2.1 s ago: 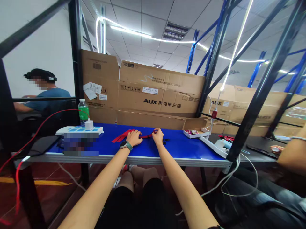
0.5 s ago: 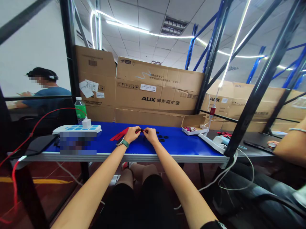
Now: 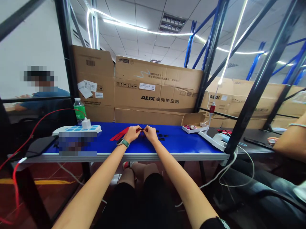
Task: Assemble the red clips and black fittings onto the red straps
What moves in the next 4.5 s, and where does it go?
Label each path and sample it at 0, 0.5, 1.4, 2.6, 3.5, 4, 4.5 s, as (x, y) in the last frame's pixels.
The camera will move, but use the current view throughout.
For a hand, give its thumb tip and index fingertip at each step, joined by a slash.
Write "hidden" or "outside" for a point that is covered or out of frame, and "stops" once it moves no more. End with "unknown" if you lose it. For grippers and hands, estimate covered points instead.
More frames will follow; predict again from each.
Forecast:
right hand: (144, 131)/(143, 131) (145, 131)/(144, 132) (147, 125)/(146, 125) (145, 126)/(146, 127) (144, 127)/(144, 126) (143, 129)/(141, 127) (144, 127)/(144, 127)

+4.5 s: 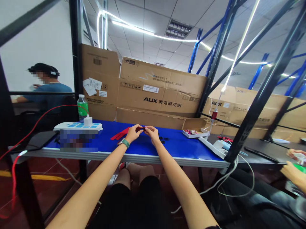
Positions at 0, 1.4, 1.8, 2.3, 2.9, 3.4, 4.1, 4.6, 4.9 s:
red strap: hidden hidden hidden hidden hidden hidden hidden (135, 132) (144, 137)
left hand: (143, 131)/(143, 129) (143, 132)/(143, 131) (140, 130)/(141, 131) (140, 131)/(143, 132) (143, 129)/(141, 129) (138, 129)/(139, 129) (134, 132)/(134, 133) (135, 134)/(135, 135) (139, 136)/(143, 138)
right hand: (145, 129)/(145, 128) (145, 129)/(146, 130) (143, 130)/(145, 128) (143, 130)/(145, 129) (147, 128)/(149, 128) (142, 132)/(143, 131) (146, 135)/(148, 130) stops

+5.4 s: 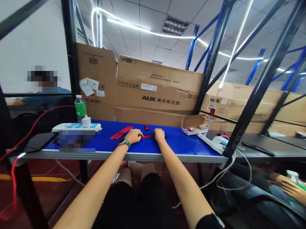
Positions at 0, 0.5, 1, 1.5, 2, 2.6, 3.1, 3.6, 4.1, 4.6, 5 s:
red strap: (148, 137) (144, 137) (144, 137) (144, 137) (153, 136) (142, 129) (141, 131) (141, 130) (140, 134) (135, 146) (138, 133)
black plastic buckle: hidden (155, 124) (156, 124) (135, 124) (132, 125) (138, 128) (140, 129) (140, 129) (140, 128) (133, 128) (134, 127)
left hand: (139, 136)/(143, 138) (134, 129)/(137, 130) (141, 135)/(143, 134) (136, 126)/(134, 123) (132, 125)/(132, 126) (136, 128)/(139, 128) (139, 130)/(141, 129) unknown
right hand: (158, 133)/(155, 133) (157, 124)/(155, 123) (158, 125)/(158, 121) (140, 128)/(139, 127) (139, 135)/(137, 137) (142, 129)/(141, 130) (143, 131)/(142, 132) (142, 129)/(141, 129) (141, 130)/(141, 130) (137, 146)/(137, 141) (139, 134)/(138, 133)

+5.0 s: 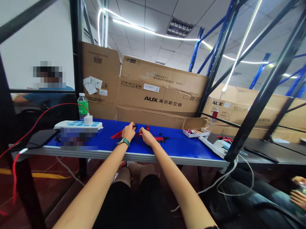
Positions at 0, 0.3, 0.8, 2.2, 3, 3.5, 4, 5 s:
black plastic buckle: (135, 127) (137, 129) (139, 129) (143, 129) (143, 130) (144, 129) (143, 127) (137, 126)
left hand: (135, 128)/(135, 126) (136, 129)/(137, 128) (140, 130)/(140, 129) (141, 129)/(143, 129) (140, 129)/(142, 129) (141, 130)/(144, 129) (141, 128)/(143, 128) (135, 126)/(138, 126)
right hand: (140, 134)/(139, 133) (143, 131)/(141, 130) (143, 132)/(143, 135) (144, 129)/(142, 128) (144, 131)/(142, 130) (146, 131)/(145, 128) (145, 128)/(146, 124) (139, 131)/(140, 128)

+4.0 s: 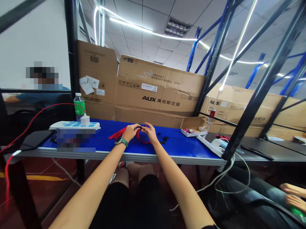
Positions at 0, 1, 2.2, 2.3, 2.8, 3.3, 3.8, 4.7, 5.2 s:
red strap: (140, 136) (136, 129) (145, 137) (144, 137) (146, 138) (145, 137) (144, 136) (142, 133) (143, 134)
black plastic buckle: (142, 127) (135, 126) hidden hidden hidden hidden hidden hidden hidden
black plastic loop fitting: hidden hidden hidden (158, 135) (159, 128) (157, 139) (150, 124) (143, 133) (142, 134)
left hand: (139, 128)/(141, 128) (134, 126)/(136, 126) (143, 137)/(144, 139) (142, 136)/(142, 138) (145, 137)/(143, 139) (143, 137)/(144, 139) (144, 138)/(145, 137) (140, 132)/(141, 132) (142, 133)/(143, 131)
right hand: (144, 128)/(144, 123) (138, 131)/(139, 128) (159, 134)/(159, 133) (157, 135)/(157, 135) (162, 132)/(158, 129) (158, 144)/(156, 141) (149, 126)/(148, 126) (144, 134)/(142, 136) (142, 133)/(144, 133)

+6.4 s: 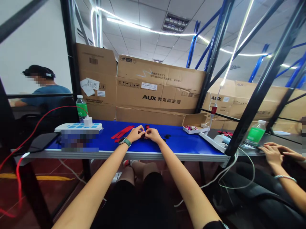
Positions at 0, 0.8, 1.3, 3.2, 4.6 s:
black plastic loop fitting: (145, 134) (146, 132) (150, 131) (146, 131) (145, 128)
right hand: (145, 135)/(145, 134) (148, 132)/(147, 132) (151, 131)/(151, 128) (147, 134)/(145, 135) (145, 128)/(146, 128)

